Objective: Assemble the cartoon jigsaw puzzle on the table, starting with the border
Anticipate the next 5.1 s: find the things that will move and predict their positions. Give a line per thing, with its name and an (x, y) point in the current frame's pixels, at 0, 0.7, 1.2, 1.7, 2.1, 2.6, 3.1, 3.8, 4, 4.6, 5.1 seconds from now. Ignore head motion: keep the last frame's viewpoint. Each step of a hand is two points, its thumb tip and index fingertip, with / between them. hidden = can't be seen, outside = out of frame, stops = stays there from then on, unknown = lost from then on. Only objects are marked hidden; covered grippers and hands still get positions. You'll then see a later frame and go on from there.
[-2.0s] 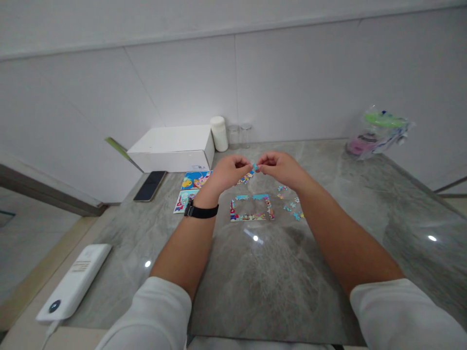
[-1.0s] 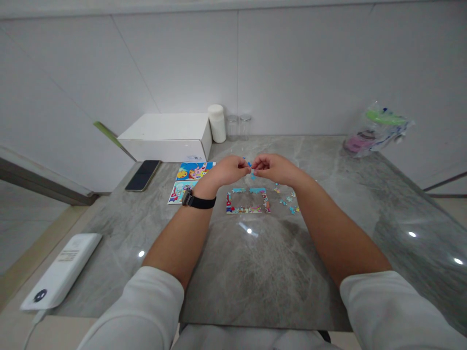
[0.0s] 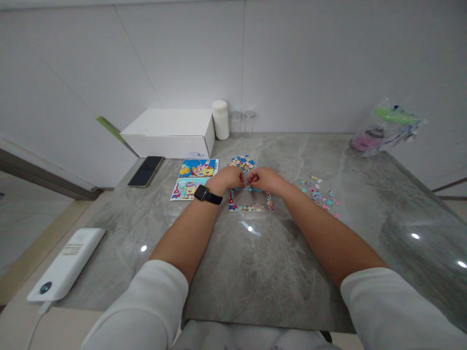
left hand: (244, 187)/(241, 185) (244, 187)/(242, 186) (245, 186)/(244, 186) (245, 186)/(244, 185) (247, 186)/(247, 184) (248, 186)/(249, 186) (251, 187)/(251, 187) (243, 191)/(246, 187) (243, 190)/(247, 187) (241, 179)/(245, 177) (247, 150)/(239, 168)
right hand: (253, 185)/(249, 184) (252, 184)/(248, 186) (253, 184)/(250, 185) (250, 184)/(249, 185) (259, 178)/(259, 177) (258, 190)/(255, 187) (259, 188)/(256, 186) (270, 189)/(266, 187) (270, 189)/(266, 188) (272, 183)/(268, 182) (295, 153)/(295, 153)

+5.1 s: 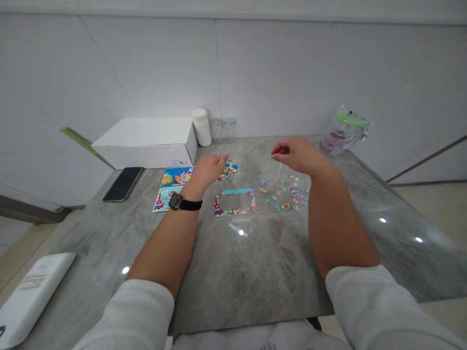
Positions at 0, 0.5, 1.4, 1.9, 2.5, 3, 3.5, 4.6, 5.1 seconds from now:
left hand: (228, 156)/(222, 173) (218, 152)/(222, 158) (232, 157)/(231, 161) (235, 158)/(232, 164) (236, 160)/(232, 166) (239, 161)/(234, 167) (238, 162)/(234, 167) (240, 164)/(235, 170) (243, 166)/(238, 172)
right hand: (272, 156)/(272, 157) (306, 169)/(305, 170) (310, 189)/(309, 190) (309, 191)/(309, 191) (306, 192)/(304, 190) (305, 192)/(302, 190) (307, 193)/(301, 189) (314, 188)/(312, 189) (312, 198)/(308, 198)

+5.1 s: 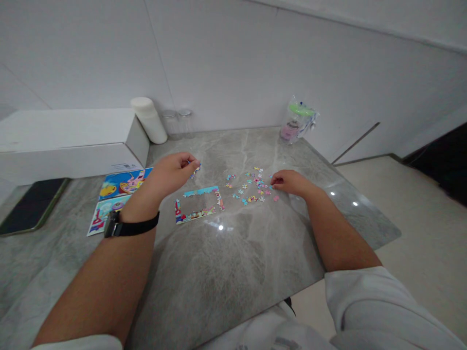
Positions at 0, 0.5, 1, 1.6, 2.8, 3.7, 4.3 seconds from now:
light blue corner puzzle piece: hidden hidden hidden hidden (246, 172) (195, 165) (194, 165)
left hand: (200, 163)/(196, 170) (216, 168)/(221, 168) (186, 142)/(212, 163) (204, 155)/(221, 173) (163, 121)/(191, 138) (193, 169)/(191, 174) (190, 164)/(190, 169)
right hand: (275, 186)/(272, 186) (269, 178)/(260, 176) (272, 177)/(262, 177) (273, 176)/(263, 176) (250, 175)/(245, 174) (194, 171)/(195, 163) (197, 170)/(200, 170)

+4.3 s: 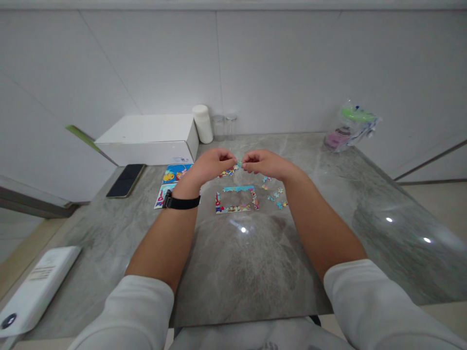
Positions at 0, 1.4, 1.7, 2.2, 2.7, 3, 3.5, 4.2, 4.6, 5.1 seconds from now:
light blue corner puzzle piece: (239, 163) (240, 169) (237, 167) (220, 177) (220, 185) (219, 191) stops
left hand: (236, 163)/(234, 167) (237, 172)/(236, 179) (239, 176)/(237, 177) (218, 181)/(216, 182) (218, 187)/(217, 189) stops
right hand: (241, 168)/(244, 169) (245, 172)/(243, 169) (239, 176)/(239, 171) (227, 178)/(224, 177) (229, 181)/(225, 182) (225, 191)/(224, 193) (222, 202)/(227, 206) (223, 201)/(217, 201) (232, 176)/(228, 177) (239, 165)/(237, 166)

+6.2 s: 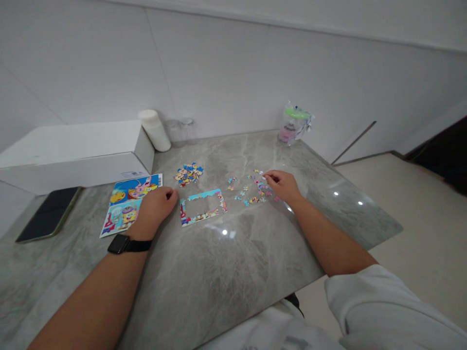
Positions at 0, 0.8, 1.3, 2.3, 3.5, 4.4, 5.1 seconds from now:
left hand: (178, 192)/(173, 202) (184, 193)/(177, 204) (173, 189)/(165, 203) (252, 221)/(254, 210) (252, 221)/(256, 215) (252, 222)/(255, 216) (255, 223)/(258, 218)
right hand: (267, 178)/(263, 179) (269, 181)/(263, 176) (275, 184)/(264, 178) (268, 189)/(255, 185) (278, 181)/(271, 180) (267, 189)/(265, 186) (264, 185)/(263, 184)

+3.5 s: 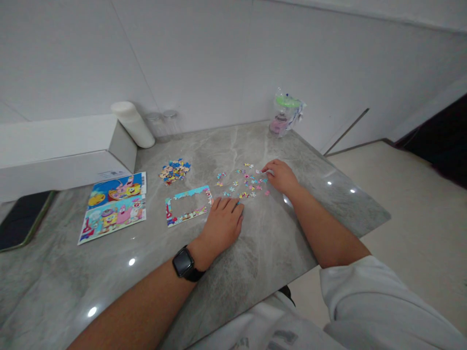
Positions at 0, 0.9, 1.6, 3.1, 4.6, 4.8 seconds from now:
small turquoise puzzle piece: hidden (257, 181) (252, 177) (175, 182) (172, 198) (173, 198)
left hand: (241, 217)/(245, 210) (241, 218)/(244, 212) (244, 219)/(247, 214) (161, 210)/(164, 200) (167, 214)/(174, 203) (167, 213)/(175, 204)
right hand: (268, 174)/(261, 173) (257, 182)/(255, 180) (253, 179)/(252, 178) (181, 182)/(176, 183) (175, 194)/(171, 196) (177, 193)/(173, 194)

